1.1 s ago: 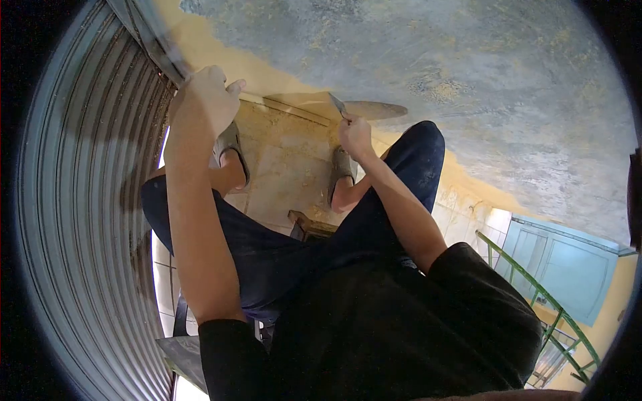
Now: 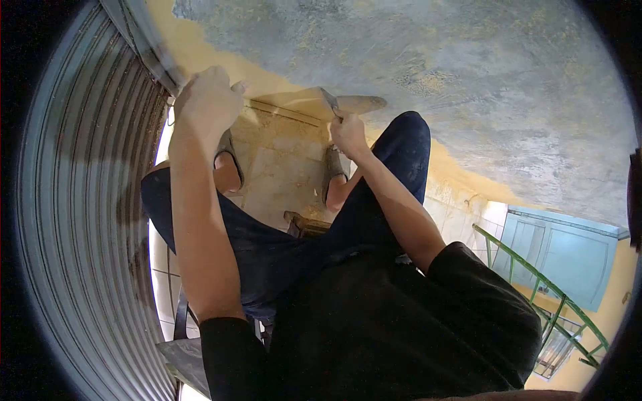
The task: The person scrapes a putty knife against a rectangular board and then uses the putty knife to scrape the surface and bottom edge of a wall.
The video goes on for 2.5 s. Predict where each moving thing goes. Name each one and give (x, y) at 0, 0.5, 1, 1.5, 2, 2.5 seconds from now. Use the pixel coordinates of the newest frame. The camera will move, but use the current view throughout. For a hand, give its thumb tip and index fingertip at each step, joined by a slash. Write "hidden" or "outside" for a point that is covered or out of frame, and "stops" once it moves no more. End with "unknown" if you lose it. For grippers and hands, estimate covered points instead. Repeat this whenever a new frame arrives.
right hand: (336, 117)/(332, 112) (323, 116)/(324, 115) stops

